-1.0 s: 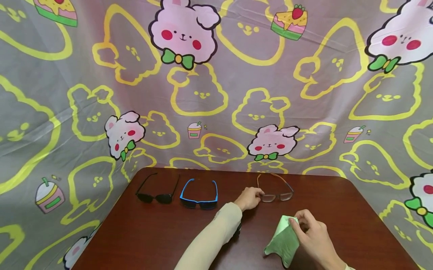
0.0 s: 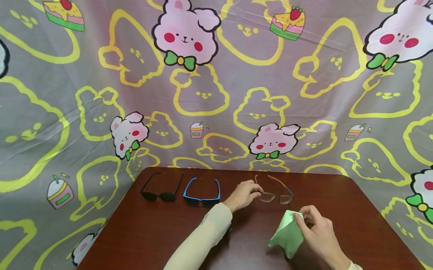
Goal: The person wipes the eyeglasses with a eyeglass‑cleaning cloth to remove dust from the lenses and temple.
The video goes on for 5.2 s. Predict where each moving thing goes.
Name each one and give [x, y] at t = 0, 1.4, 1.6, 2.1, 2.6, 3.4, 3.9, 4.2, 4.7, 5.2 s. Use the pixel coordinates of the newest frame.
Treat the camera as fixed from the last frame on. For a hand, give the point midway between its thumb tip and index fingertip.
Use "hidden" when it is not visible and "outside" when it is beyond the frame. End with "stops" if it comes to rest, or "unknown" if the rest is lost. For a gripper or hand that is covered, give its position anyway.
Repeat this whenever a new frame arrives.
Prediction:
clear eyeglasses with orange temples: [275, 195] [248, 204] [249, 206] [249, 204] [248, 204] [250, 206] [251, 206] [249, 205] [245, 202] [244, 201]
light green cleaning cloth: [287, 234] [289, 221] [288, 217] [273, 213] [267, 206] [261, 204] [266, 207] [267, 208] [266, 208] [271, 215]
left hand: [262, 194] [227, 199] [227, 202] [228, 202] [227, 200] [229, 201] [229, 200] [228, 199] [223, 196] [222, 196]
right hand: [298, 216] [291, 201] [288, 197] [273, 204] [270, 208] [262, 212] [261, 217] [263, 219] [266, 219] [276, 207]

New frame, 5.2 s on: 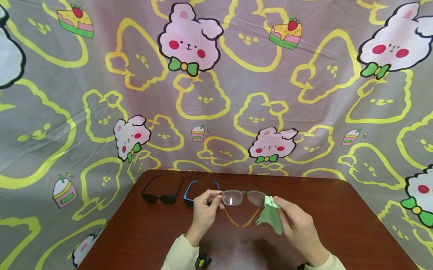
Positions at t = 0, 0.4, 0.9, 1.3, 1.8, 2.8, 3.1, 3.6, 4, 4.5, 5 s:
clear eyeglasses with orange temples: [244, 200] [249, 205] [253, 205] [255, 206] [253, 206] [251, 208] [250, 209] [248, 210] [248, 212] stops
light green cleaning cloth: [270, 214] [276, 210] [268, 206] [264, 205] [254, 204] [262, 207] [261, 207] [258, 206] [251, 207] [248, 206] [252, 204]
left hand: [223, 196] [227, 201] [232, 202] [234, 203] [235, 202] [235, 203] [237, 204] [237, 205] [239, 208] stops
right hand: [276, 207] [282, 198] [270, 202] [265, 202] [256, 208] [252, 212] [251, 213] [249, 213] [247, 213] [248, 212] [250, 209]

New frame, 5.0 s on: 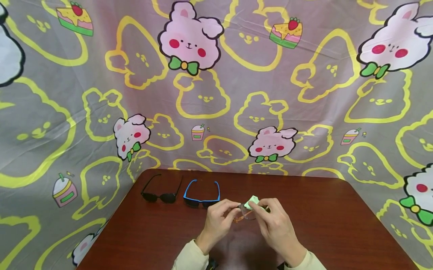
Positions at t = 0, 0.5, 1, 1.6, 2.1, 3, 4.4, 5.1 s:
light green cleaning cloth: [253, 203] [262, 202] [282, 219] [273, 223] [271, 216] [272, 204] [275, 208] [279, 205]
left hand: [241, 208] [239, 209] [228, 206] [231, 209] [232, 211] [231, 208] [237, 221] [236, 222]
right hand: [251, 208] [262, 202] [288, 199] [277, 203] [277, 205] [274, 211] [276, 215] [280, 212]

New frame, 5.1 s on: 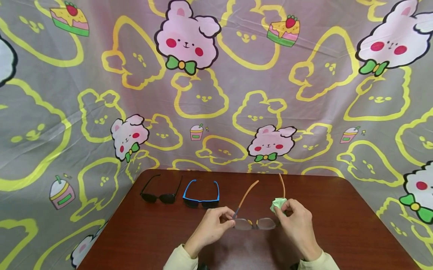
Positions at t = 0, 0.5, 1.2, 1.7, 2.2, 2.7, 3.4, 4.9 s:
clear eyeglasses with orange temples: [256, 217] [256, 218] [256, 221] [256, 221] [253, 221] [250, 223] [244, 209] [250, 200]
light green cleaning cloth: [278, 205] [279, 203] [283, 202] [285, 201] [287, 199] [290, 197] [299, 195] [268, 204]
left hand: [235, 222] [235, 222] [234, 224] [234, 224] [232, 224] [230, 223] [223, 211] [233, 210]
right hand: [279, 211] [280, 209] [285, 206] [288, 204] [289, 201] [292, 199] [303, 190] [267, 205]

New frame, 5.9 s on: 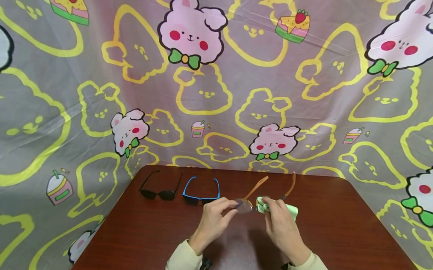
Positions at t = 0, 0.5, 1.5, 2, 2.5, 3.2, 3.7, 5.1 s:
clear eyeglasses with orange temples: [257, 202] [261, 203] [261, 204] [257, 203] [254, 202] [256, 198] [260, 202] [270, 209]
light green cleaning cloth: [269, 206] [274, 205] [269, 203] [264, 207] [263, 210] [255, 212] [257, 211] [256, 215]
left hand: [238, 209] [241, 210] [240, 210] [235, 205] [233, 204] [236, 204] [239, 207] [247, 213]
right hand: [264, 206] [266, 204] [269, 204] [267, 209] [264, 212] [256, 212] stops

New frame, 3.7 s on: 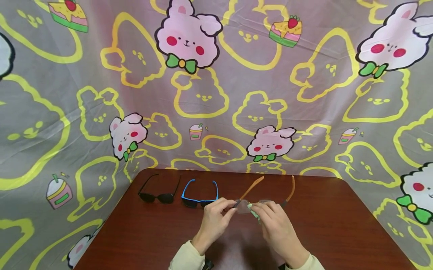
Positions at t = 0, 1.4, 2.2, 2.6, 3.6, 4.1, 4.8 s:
clear eyeglasses with orange temples: [258, 202] [267, 208] [267, 209] [268, 210] [270, 212] [265, 211] [259, 214]
left hand: [237, 208] [244, 213] [246, 215] [247, 216] [246, 213] [242, 210] [239, 208]

